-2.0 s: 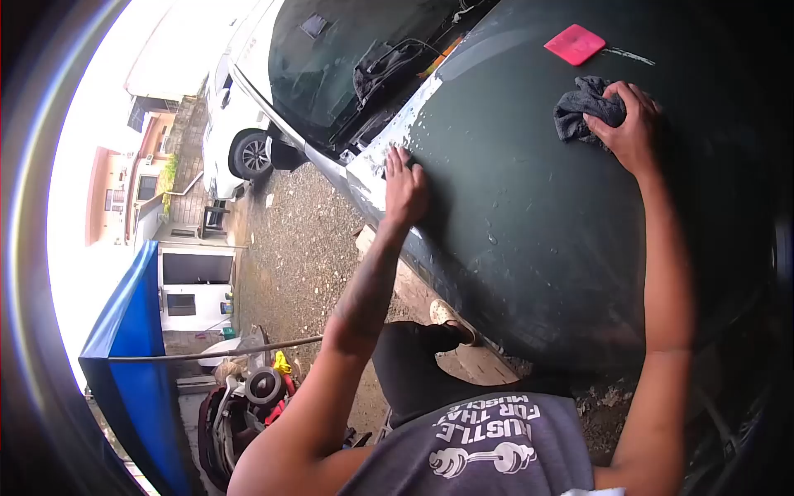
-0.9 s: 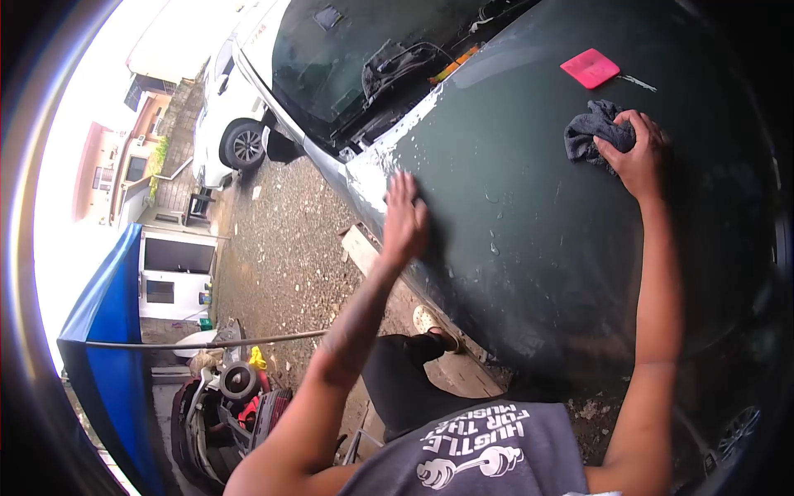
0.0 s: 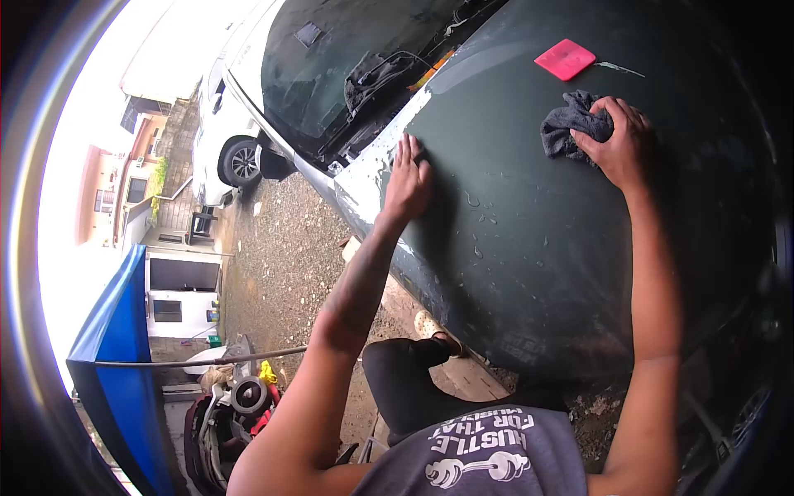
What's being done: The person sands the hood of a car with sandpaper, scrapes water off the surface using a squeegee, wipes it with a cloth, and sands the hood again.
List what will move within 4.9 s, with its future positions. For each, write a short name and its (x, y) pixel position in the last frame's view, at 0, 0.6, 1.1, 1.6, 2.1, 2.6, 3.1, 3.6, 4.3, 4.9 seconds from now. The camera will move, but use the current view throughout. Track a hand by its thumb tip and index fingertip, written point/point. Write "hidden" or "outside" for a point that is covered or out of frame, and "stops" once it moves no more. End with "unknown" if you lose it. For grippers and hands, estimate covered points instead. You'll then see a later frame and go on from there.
black sandpaper on yellow sanding block: (409, 156) (438, 168) (448, 180) (425, 148) (455, 188) (406, 155) (423, 226) (386, 194) (394, 185) (434, 189)
left hand: (426, 167)/(419, 141) (452, 190)/(441, 149) (470, 196)/(455, 158) (438, 162)/(430, 131) (485, 204)/(461, 166) (423, 165)/(412, 137) (443, 245)/(433, 204) (396, 204)/(391, 186) (406, 192)/(401, 172) (453, 204)/(440, 170)

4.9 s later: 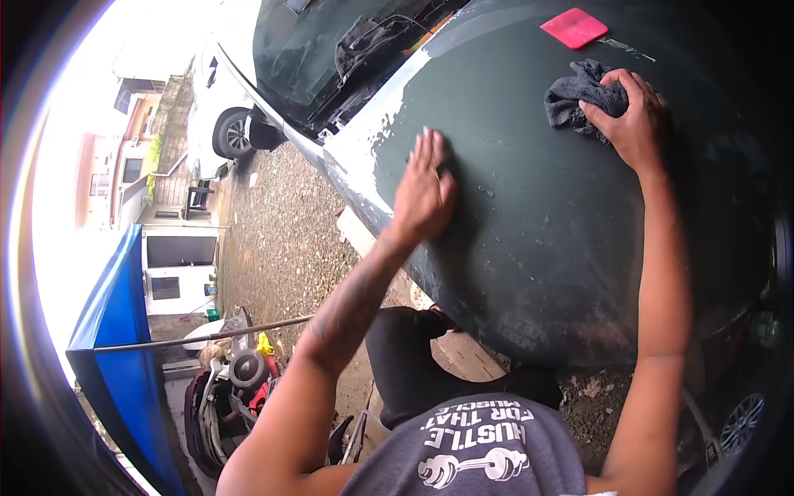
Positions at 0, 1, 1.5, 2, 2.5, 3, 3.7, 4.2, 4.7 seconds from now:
black sandpaper on yellow sanding block: (427, 157) (440, 130) (479, 192) (438, 127) (422, 164) (482, 186) (483, 269) (483, 231) (441, 154)
dark grey cloth: (584, 99) (583, 102) (585, 100) (586, 107) (508, 107) (635, 112) (648, 125) stops
left hand: (447, 174)/(434, 138) (463, 141)/(445, 105) (501, 212)/(486, 161) (452, 149)/(452, 111) (448, 168)/(427, 136) (503, 207)/(491, 156) (455, 263)/(488, 259) (319, 255)/(320, 245) (337, 233)/(334, 223)
right hand: (591, 100)/(612, 83) (590, 102)/(613, 85) (592, 101)/(614, 82) (588, 114)/(587, 79) (480, 129)/(490, 107) (630, 107)/(652, 105) (489, 286)/(483, 229) (472, 261)/(469, 208) (428, 166)/(422, 128)

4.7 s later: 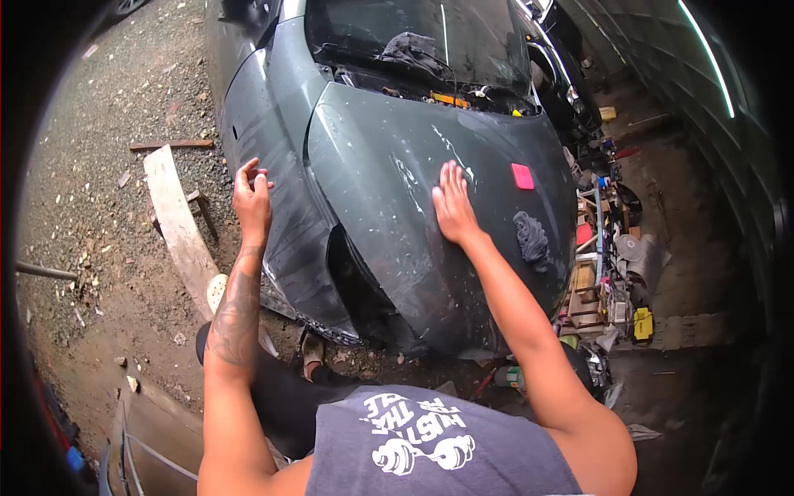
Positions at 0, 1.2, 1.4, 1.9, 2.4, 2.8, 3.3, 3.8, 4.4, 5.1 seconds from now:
black sandpaper on yellow sanding block: (450, 190) (402, 189) (400, 179) (411, 215) (395, 195) (367, 150) (356, 139) (375, 154) (378, 102) (408, 174)
left hand: (260, 174)/(258, 159) (306, 180)/(310, 189) (306, 182)/(324, 200) (320, 175)/(358, 182) (315, 177)/(354, 185) (317, 174)/(355, 182) (311, 180)/(343, 187) (321, 184)/(347, 193) (320, 192)/(338, 209) (330, 197)/(339, 213)
right hand: (436, 189)/(446, 163) (392, 206)/(391, 172) (378, 203)/(390, 159) (408, 237)/(401, 197) (392, 212)/(378, 177) (369, 167)/(354, 135) (356, 154)/(340, 127) (369, 165)/(358, 135) (368, 120)/(366, 94) (397, 191)/(396, 156)

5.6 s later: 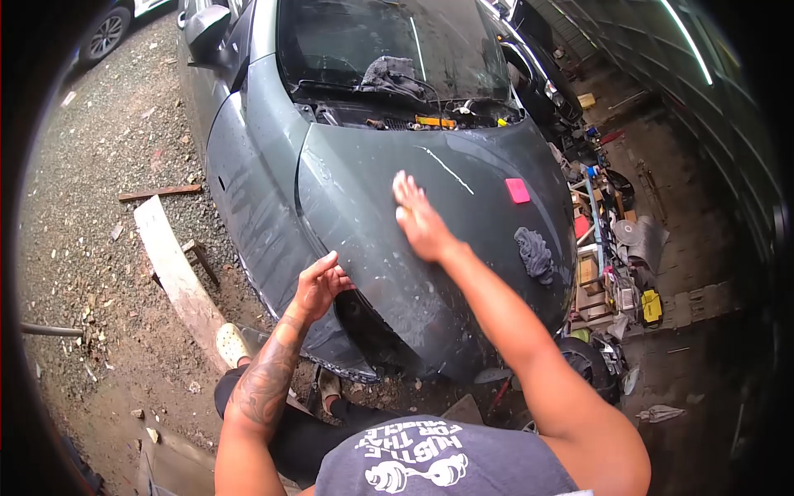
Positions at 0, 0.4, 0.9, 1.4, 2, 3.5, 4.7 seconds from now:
black sandpaper on yellow sanding block: (407, 195) (407, 199) (416, 159) (421, 156) (443, 254) (443, 206) (456, 293)
left hand: (333, 249)/(340, 266) (330, 246)/(330, 270) (329, 248)/(359, 250) (350, 250)/(372, 255) (335, 245)/(358, 247) (334, 258)/(337, 273) (334, 242)/(361, 239)
right hand: (399, 211)/(398, 178) (394, 216)/(399, 179) (407, 167)/(408, 142) (409, 160)/(414, 140) (432, 267)/(429, 233) (433, 215)/(432, 187) (452, 304)/(449, 268)

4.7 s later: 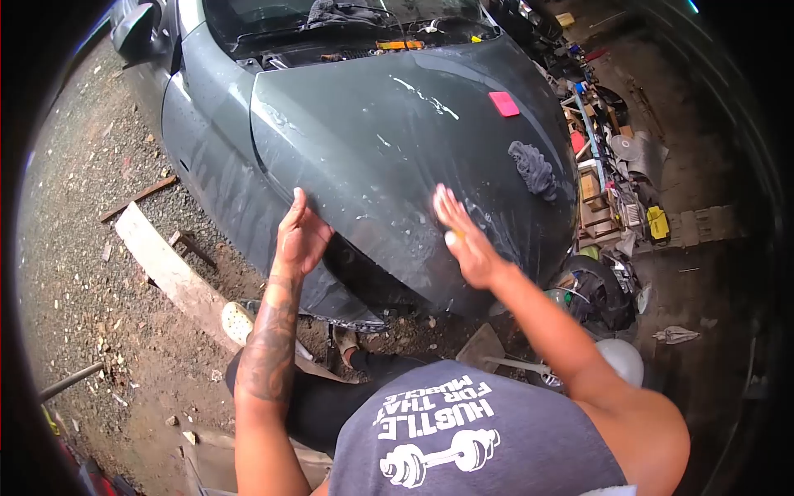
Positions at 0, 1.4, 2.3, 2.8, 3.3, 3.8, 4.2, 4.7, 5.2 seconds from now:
black sandpaper on yellow sanding block: (452, 221) (393, 104) (383, 100) (377, 137) (384, 171) (392, 186) (403, 185) (405, 179) (389, 141)
left hand: (302, 190)/(333, 180) (299, 179)/(331, 167) (302, 189)/(336, 176) (297, 185)/(335, 172) (294, 187)/(336, 174) (294, 194)/(332, 189) (299, 178)/(339, 171) (314, 188)/(349, 187) (303, 184)/(341, 178)
right hand: (449, 234)/(439, 194) (391, 118)/(380, 90) (364, 118)/(367, 83) (377, 154)/(363, 120) (389, 191)/(366, 156) (396, 202)/(370, 169) (403, 206)/(382, 168) (407, 202)/(386, 165) (395, 160)/(375, 129)

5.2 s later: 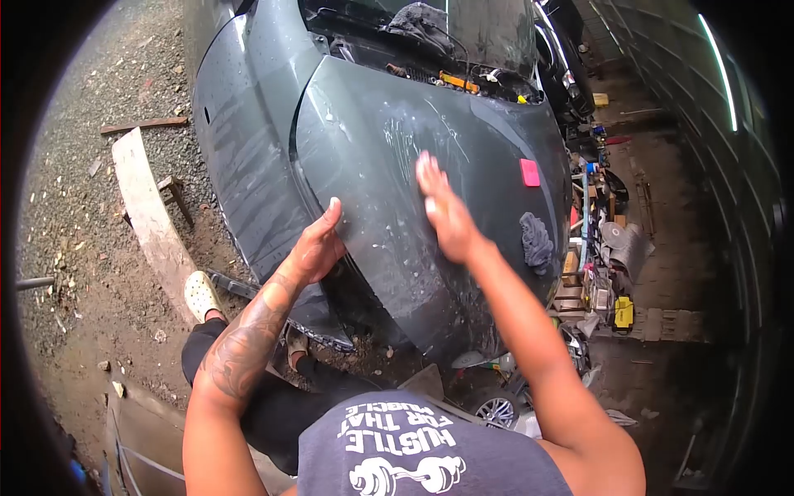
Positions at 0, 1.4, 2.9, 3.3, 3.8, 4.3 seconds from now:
black sandpaper on yellow sanding block: (431, 181) (455, 157) (458, 220) (454, 187) (461, 215) (463, 198)
left hand: (334, 192)/(369, 197) (335, 212)/(367, 216) (338, 226)/(363, 235) (349, 227)/(355, 244) (377, 286)/(382, 270) (362, 331)/(363, 298)
right hand: (429, 201)/(421, 163) (451, 169)/(445, 137) (452, 240)/(450, 200) (448, 206)/(447, 169) (455, 231)/(452, 194) (456, 214)/(455, 180)

